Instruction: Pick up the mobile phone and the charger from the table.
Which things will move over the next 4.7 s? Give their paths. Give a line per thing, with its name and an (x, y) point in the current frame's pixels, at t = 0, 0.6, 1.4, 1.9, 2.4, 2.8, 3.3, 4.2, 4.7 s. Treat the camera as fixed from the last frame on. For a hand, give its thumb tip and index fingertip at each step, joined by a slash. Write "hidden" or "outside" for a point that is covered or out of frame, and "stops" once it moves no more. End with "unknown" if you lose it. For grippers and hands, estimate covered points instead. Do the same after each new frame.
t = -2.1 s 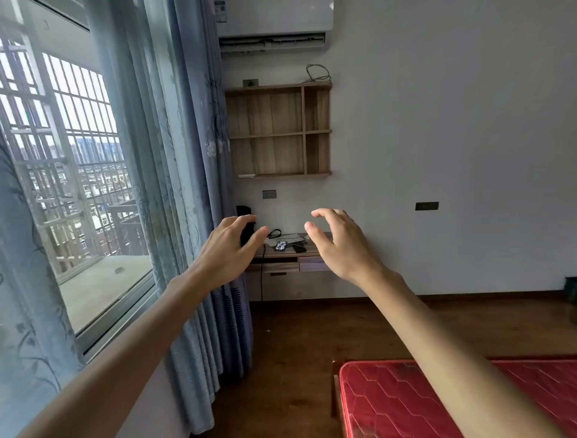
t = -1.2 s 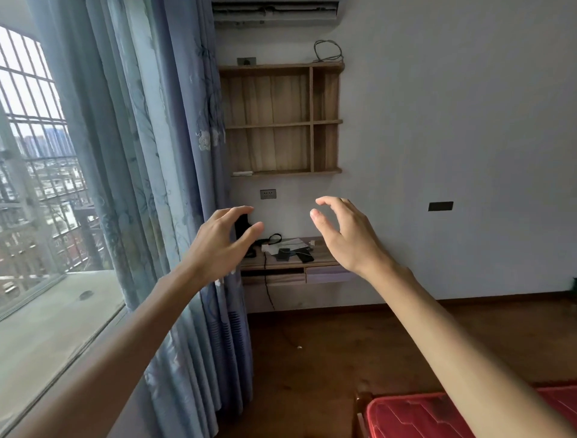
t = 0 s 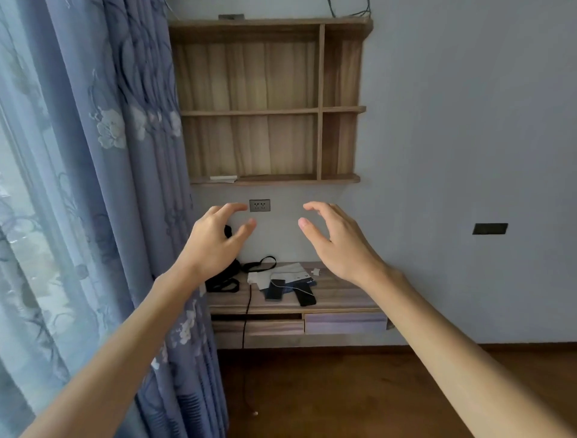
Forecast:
smartphone in gray case: (275, 290) (275, 290) (275, 290) (275, 290) (275, 290) (275, 290) (276, 289) (267, 284) (240, 290)
left hand: (250, 220)/(245, 205) (243, 190)/(241, 180) (265, 198)/(263, 191) (260, 210)/(258, 205) (262, 232)/(261, 229) (268, 266)/(268, 266) (273, 286)/(270, 287) (269, 271)/(268, 283) (244, 276)/(241, 284)
right hand: (303, 218)/(304, 204) (270, 185)/(274, 179) (280, 190)/(281, 188) (278, 202)/(278, 201) (276, 229)/(277, 230) (277, 260)/(278, 263) (279, 284)/(281, 287) (262, 277)/(267, 283) (253, 294)/(254, 296)

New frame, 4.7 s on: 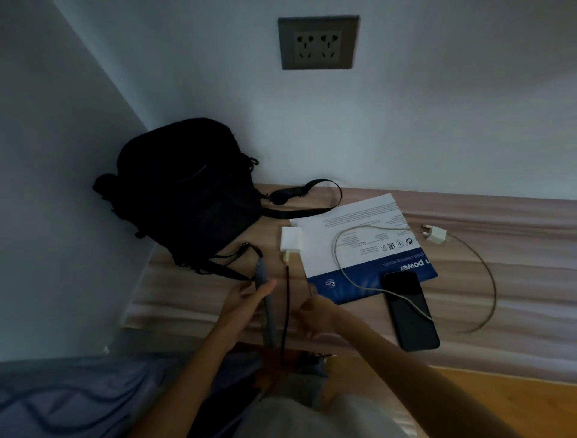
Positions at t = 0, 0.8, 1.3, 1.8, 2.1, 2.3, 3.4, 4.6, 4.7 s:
smartphone in gray case: (265, 303) (273, 296) (302, 260) (300, 220) (315, 215) (303, 183) (312, 110) (280, 157) (275, 161)
white charger with black cable: (290, 239) (294, 234) (312, 255) (315, 232) (342, 226) (340, 200) (341, 246) (356, 248) (361, 253)
left hand: (273, 281)/(266, 282) (292, 275)/(294, 279) (330, 244)/(326, 248) (323, 196)/(335, 215) (347, 188)/(348, 192) (331, 152)/(338, 156) (355, 22)/(383, 34) (299, 117)/(311, 118) (292, 117)/(302, 125)
right hand: (295, 313)/(298, 325) (303, 291)/(299, 282) (322, 269)/(322, 271) (338, 297)/(336, 305) (338, 225)/(338, 251) (331, 227)/(329, 237) (330, 224)/(334, 241) (334, 192)/(354, 222) (336, 187)/(356, 220)

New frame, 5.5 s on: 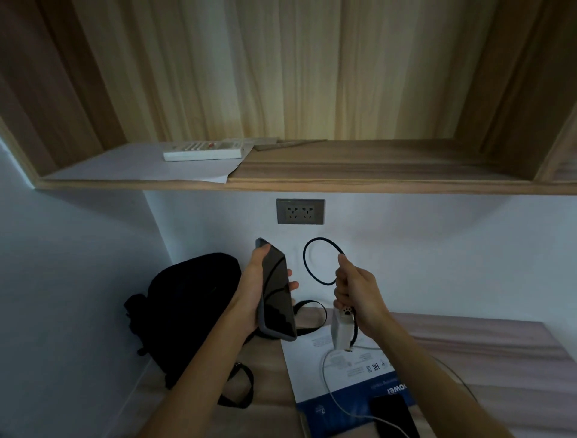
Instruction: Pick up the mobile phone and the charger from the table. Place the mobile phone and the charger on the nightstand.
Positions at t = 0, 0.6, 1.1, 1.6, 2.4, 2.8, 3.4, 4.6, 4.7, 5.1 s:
smartphone in gray case: (277, 290) (314, 296) (376, 314) (557, 366) outside outside hidden hidden hidden hidden
white charger with black cable: (342, 329) (374, 332) (466, 376) outside hidden hidden hidden hidden hidden hidden
left hand: (269, 247)/(289, 263) (313, 253)/(328, 274) (386, 265)/(398, 287) (567, 302)/(574, 326) outside outside unknown
right hand: (340, 258)/(353, 282) (395, 264)/(378, 287) (498, 293)/(474, 320) outside unknown

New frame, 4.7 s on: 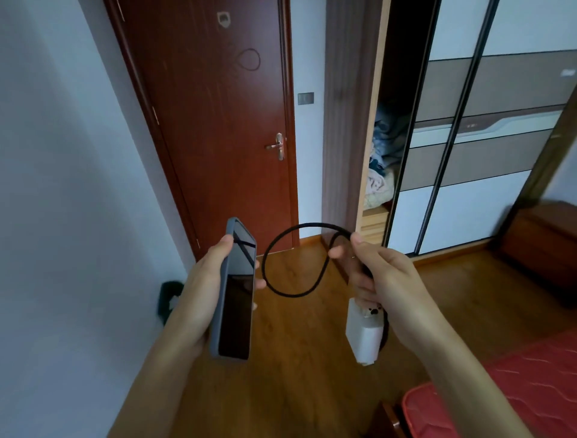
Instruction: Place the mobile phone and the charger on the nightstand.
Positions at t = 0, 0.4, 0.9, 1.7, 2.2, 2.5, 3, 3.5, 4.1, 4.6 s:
smartphone in gray case: (235, 289) (302, 204) (340, 156) (376, 134) (439, 125) (472, 124) (522, 113) (563, 115) outside outside
white charger with black cable: (364, 331) (385, 215) (391, 175) (408, 141) (470, 134) (500, 131) (545, 116) outside outside outside
right hand: (354, 235)/(326, 258) (385, 163)/(365, 179) (399, 139)/(384, 150) (428, 115)/(417, 122) (495, 111)/(480, 115) (529, 110)/(514, 114) (572, 97)/(560, 103) outside outside outside

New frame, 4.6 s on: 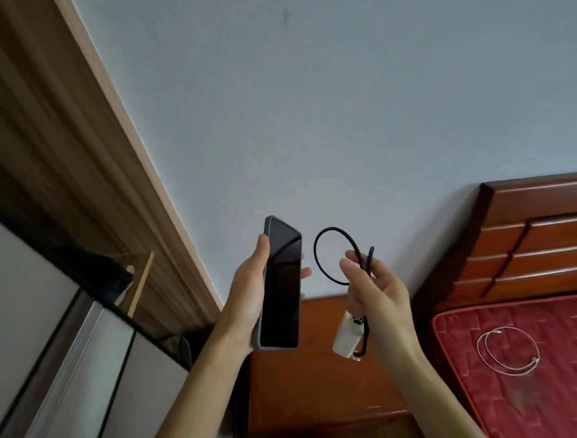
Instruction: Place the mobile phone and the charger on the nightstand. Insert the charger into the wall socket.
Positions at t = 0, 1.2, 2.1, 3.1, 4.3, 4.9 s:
smartphone in gray case: (280, 284) (288, 359) (278, 399) (275, 390) stops
white charger with black cable: (349, 335) (304, 366) (293, 403) (299, 390) (282, 287) (276, 274)
left hand: (267, 236)/(296, 251) (271, 333)/(274, 334) (265, 377)/(264, 379) (310, 385)/(289, 374) (278, 291)/(283, 310) (271, 273)/(280, 292)
right hand: (345, 263)/(341, 257) (293, 344)/(294, 337) (284, 375)/(285, 381) (314, 362)/(331, 352) (285, 290)/(284, 282) (277, 284)/(278, 270)

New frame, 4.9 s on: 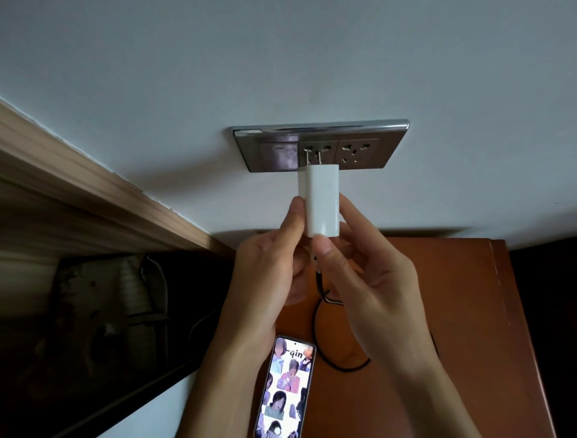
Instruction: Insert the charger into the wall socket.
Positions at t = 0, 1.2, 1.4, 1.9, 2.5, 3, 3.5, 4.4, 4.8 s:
white charger with black cable: (319, 200) (323, 179) (322, 171) (319, 191) (319, 195) (321, 160) (322, 176) (320, 171) (320, 172)
left hand: (301, 194)/(323, 249) (329, 162)/(329, 191) (328, 150)/(330, 190) (327, 175)/(323, 185) (323, 172)/(321, 184) (329, 137)/(334, 172) (326, 152)/(328, 171) (324, 143)/(322, 172) (323, 144)/(317, 172)
right hand: (320, 243)/(328, 187) (332, 226)/(330, 207) (324, 217)/(331, 196) (320, 220)/(336, 195) (316, 231)/(329, 200) (320, 207)/(321, 184) (331, 202)/(329, 191) (324, 204)/(325, 186) (325, 197)/(325, 184)

